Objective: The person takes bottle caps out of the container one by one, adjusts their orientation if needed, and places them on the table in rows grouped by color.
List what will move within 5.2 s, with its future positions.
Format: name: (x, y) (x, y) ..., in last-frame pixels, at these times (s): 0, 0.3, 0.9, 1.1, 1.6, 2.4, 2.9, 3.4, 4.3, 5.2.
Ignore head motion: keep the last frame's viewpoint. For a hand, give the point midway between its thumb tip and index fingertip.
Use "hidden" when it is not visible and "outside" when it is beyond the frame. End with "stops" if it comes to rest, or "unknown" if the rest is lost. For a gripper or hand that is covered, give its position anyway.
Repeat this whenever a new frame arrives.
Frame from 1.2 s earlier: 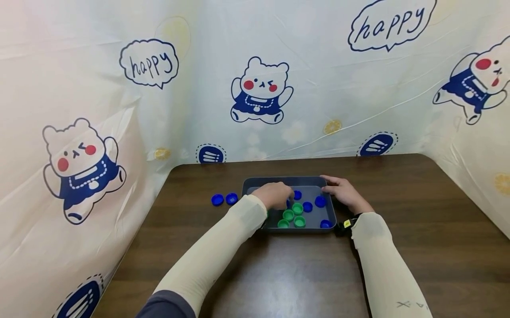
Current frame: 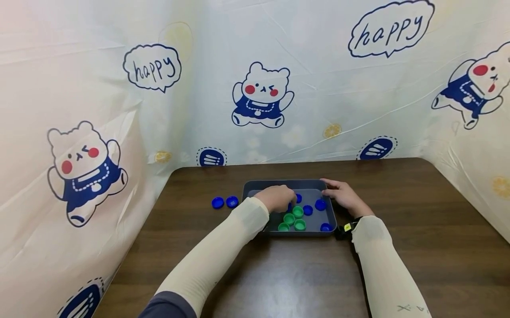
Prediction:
blue bottle cap: (290, 204) (290, 204) (288, 201) (288, 199) (284, 196) (275, 196) (269, 198) (261, 197) (245, 194) (226, 193)
left hand: (284, 206) (285, 205) (283, 203) (283, 201) (279, 199) (271, 198) (265, 198) (257, 198) (241, 196) (222, 194)

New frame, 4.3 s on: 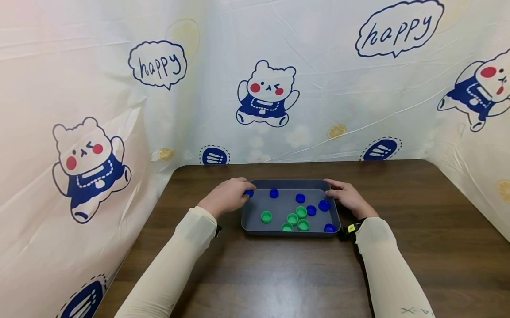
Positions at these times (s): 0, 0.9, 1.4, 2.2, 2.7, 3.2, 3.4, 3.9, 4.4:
blue bottle cap: (249, 193) (230, 192) (219, 194) (210, 197) stops
left hand: (244, 195) (225, 193) (215, 195) (205, 198) stops

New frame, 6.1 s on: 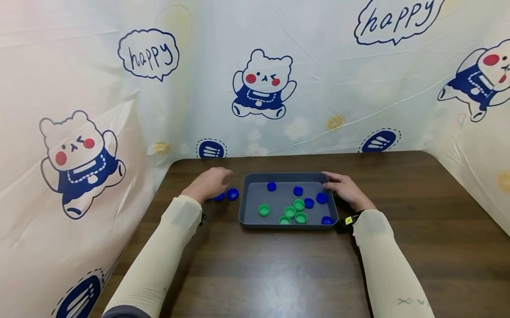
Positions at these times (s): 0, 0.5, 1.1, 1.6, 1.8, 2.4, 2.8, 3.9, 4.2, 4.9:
left hand: (224, 180) (233, 178) (246, 179) (254, 182) (258, 183) (262, 182) (266, 183) (270, 186) stops

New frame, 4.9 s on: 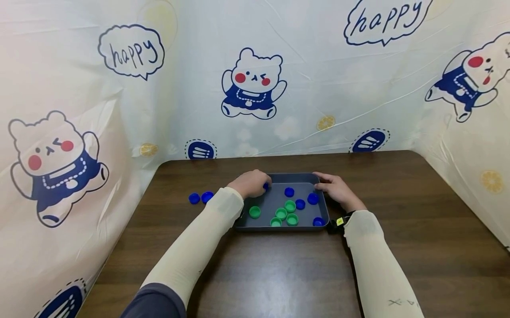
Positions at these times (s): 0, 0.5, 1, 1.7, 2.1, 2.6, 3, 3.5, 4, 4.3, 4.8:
blue bottle cap: (265, 186) (264, 182) (260, 179) (252, 179) (245, 182) (237, 184) (227, 186) (223, 193) (221, 200) (222, 204) (223, 207)
left hand: (261, 188) (260, 183) (255, 180) (247, 181) (240, 185) (232, 186) (222, 189) (217, 196) (216, 203) (216, 206) (218, 209)

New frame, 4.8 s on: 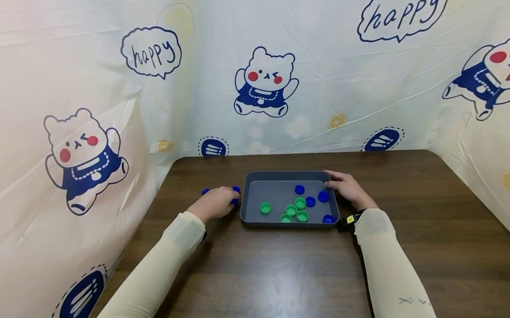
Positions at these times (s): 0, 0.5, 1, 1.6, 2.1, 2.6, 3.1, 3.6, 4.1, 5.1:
left hand: (229, 205) (229, 207) (229, 208) (227, 202) (229, 196) (246, 191) (259, 186) (270, 182) (282, 183) (295, 187)

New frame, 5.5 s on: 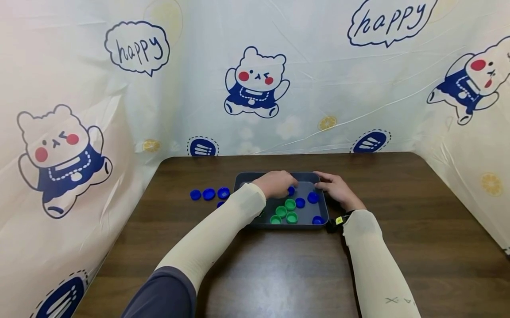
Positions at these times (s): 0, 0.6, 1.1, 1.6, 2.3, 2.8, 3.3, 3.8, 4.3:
blue bottle cap: (291, 191) (291, 190) (290, 191) (287, 189) (279, 186) (273, 187) (266, 189) (257, 192) (245, 193)
left hand: (287, 191) (288, 193) (287, 193) (283, 191) (275, 190) (270, 190) (263, 192) (253, 195) (242, 195)

